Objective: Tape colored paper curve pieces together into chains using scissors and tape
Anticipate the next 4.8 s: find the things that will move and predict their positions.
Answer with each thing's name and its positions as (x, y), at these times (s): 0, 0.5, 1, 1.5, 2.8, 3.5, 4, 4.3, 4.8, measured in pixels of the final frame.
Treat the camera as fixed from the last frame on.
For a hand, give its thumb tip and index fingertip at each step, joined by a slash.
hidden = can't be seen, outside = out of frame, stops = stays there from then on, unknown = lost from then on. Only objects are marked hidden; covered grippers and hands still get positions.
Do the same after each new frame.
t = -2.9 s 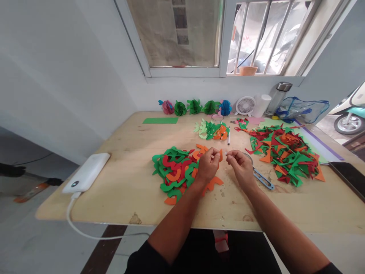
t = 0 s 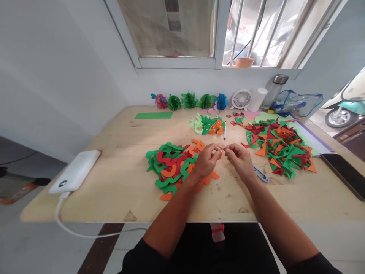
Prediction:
orange curved paper piece: (222, 149) (223, 152) (215, 155) (215, 154) (213, 149) (218, 150) stops
left hand: (220, 152)/(222, 156) (222, 155)/(223, 158) (217, 148)/(219, 151) (216, 147)/(216, 149) (214, 145)/(212, 145) (217, 147)/(217, 149) (219, 148)/(220, 150) (221, 150)/(222, 152) (220, 150)/(222, 153)
right hand: (226, 150)/(224, 152) (223, 152)/(226, 154) (229, 147)/(228, 149) (227, 150)/(225, 150) (217, 158)/(217, 159) (221, 153)/(221, 156) stops

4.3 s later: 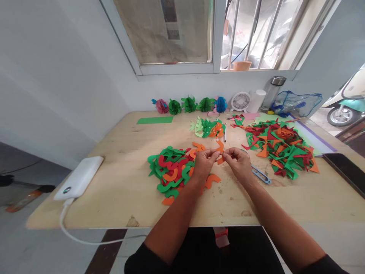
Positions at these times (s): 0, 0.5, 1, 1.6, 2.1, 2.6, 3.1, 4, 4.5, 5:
left hand: (221, 152)/(222, 154) (221, 153)/(223, 156) (222, 154)/(223, 157) (221, 154)/(220, 155) (221, 153)/(221, 154) (222, 153)/(222, 153) (217, 151)/(219, 151) (219, 152)/(222, 151) (212, 147)/(212, 149) (216, 149)/(218, 149)

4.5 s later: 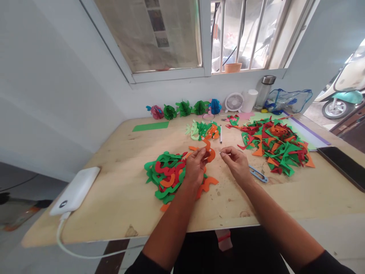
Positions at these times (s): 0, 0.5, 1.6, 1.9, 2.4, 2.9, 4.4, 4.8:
orange curved paper piece: (209, 151) (214, 150) (218, 147) (218, 146) (219, 146) (220, 146) (216, 148) (220, 147)
left hand: (206, 150)/(207, 151) (211, 151)/(213, 151) (217, 154)/(218, 153) (217, 154)/(218, 153) (219, 154)/(219, 153) (218, 154)/(220, 153) (214, 152)/(215, 154) (218, 154)/(218, 154)

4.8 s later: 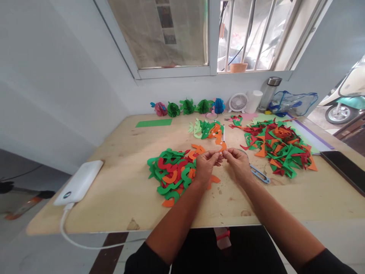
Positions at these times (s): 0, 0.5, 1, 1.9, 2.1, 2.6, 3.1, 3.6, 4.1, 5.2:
orange curved paper piece: (224, 146) (224, 146) (225, 146) (225, 147) (224, 147) (223, 144) (216, 148) (214, 150) (219, 151) (222, 153)
left hand: (221, 153)/(221, 153) (221, 152)/(222, 153) (224, 154)/(223, 155) (222, 154)/(222, 155) (221, 153)/(221, 155) (223, 154)/(220, 159) (216, 149)/(213, 145) (218, 151)/(216, 149) (224, 156)/(223, 151) (225, 159)/(226, 152)

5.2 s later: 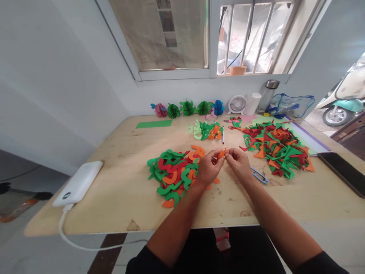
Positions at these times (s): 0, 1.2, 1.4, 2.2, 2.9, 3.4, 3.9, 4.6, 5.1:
orange curved paper piece: (221, 154) (216, 159) (216, 159) (219, 160) (219, 160) (220, 161) (220, 161) (222, 160) (223, 160)
blue thread snips: (258, 176) (258, 176) (258, 176) (243, 164) (242, 163) (242, 163) (241, 163) (224, 158) (223, 158)
left hand: (224, 160)/(225, 153) (219, 156)/(218, 156) (219, 156)/(219, 157) (222, 158)/(221, 158) (224, 159)/(222, 158) (224, 158)/(222, 157) (223, 158)/(221, 153) (224, 162)/(226, 160) (224, 162)/(226, 159)
right hand: (225, 155)/(225, 157) (243, 149)/(240, 150) (247, 150)/(245, 151) (246, 162)/(246, 163) (247, 161)/(247, 163) (247, 161)/(247, 163) (244, 156)/(244, 159) (229, 156)/(225, 157) (231, 160)/(228, 161)

